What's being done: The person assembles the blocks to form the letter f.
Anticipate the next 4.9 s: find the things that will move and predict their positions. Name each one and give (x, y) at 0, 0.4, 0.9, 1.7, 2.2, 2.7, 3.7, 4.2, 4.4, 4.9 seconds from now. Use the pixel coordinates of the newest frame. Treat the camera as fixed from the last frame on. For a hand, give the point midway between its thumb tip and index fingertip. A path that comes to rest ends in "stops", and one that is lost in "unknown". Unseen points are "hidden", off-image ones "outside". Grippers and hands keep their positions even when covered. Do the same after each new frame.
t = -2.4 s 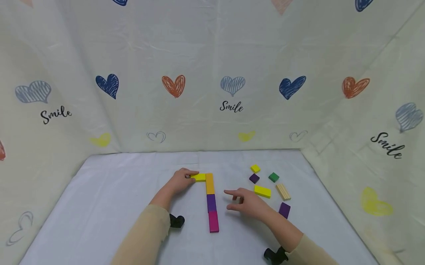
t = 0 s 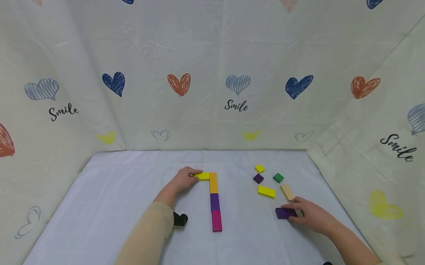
dark purple rectangular block: (286, 213) (277, 202) (256, 187) (230, 176) (225, 176) stops
right hand: (291, 217) (283, 205) (262, 189) (235, 178) (229, 178) (229, 178) (243, 176) (267, 184) (272, 185) (270, 193)

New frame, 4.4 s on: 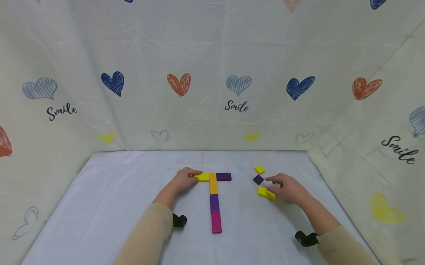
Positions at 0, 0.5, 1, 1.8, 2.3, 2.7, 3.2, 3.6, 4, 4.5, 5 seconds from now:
yellow rectangular block: (266, 193) (264, 192) (264, 192) (263, 188) (250, 177) (233, 169) (217, 163) (213, 163) stops
right hand: (272, 186) (270, 194) (268, 195) (266, 183) (256, 172) (239, 164) (223, 158) (219, 159) (219, 161) stops

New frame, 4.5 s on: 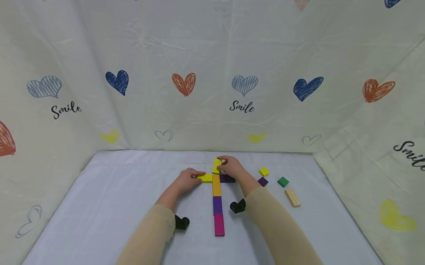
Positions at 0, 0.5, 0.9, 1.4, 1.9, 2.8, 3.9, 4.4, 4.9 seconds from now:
right hand: (222, 163) (222, 165) (222, 165) (221, 166) (222, 163) (262, 174) (298, 193) stops

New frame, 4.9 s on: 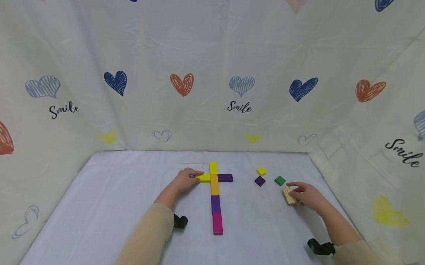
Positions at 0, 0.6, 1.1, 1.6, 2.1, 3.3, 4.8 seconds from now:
natural wood rectangular block: (289, 194) (280, 180) (256, 166) (231, 156) (219, 153) (215, 156) (216, 156)
right hand: (295, 190) (286, 176) (263, 162) (238, 153) (225, 149) (223, 154) (260, 166)

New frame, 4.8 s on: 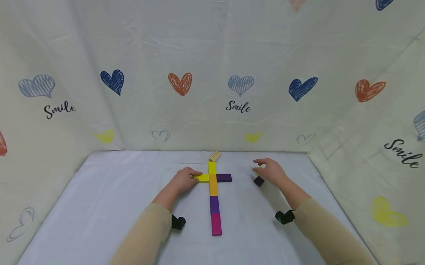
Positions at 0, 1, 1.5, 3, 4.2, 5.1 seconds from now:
small yellow square block: hidden (260, 170) (251, 164) (225, 153) stops
right hand: (259, 166) (265, 171) (258, 164) (232, 153) (232, 152) (257, 164)

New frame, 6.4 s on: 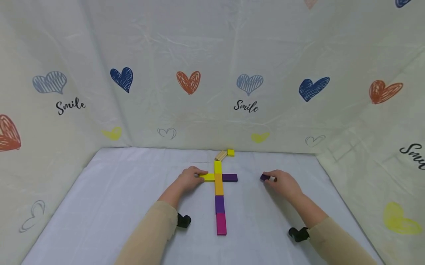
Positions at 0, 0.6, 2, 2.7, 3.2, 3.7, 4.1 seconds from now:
small purple square block: (265, 177) (255, 163) (243, 157) (240, 156) stops
right hand: (271, 179) (259, 165) (250, 157) (246, 156) stops

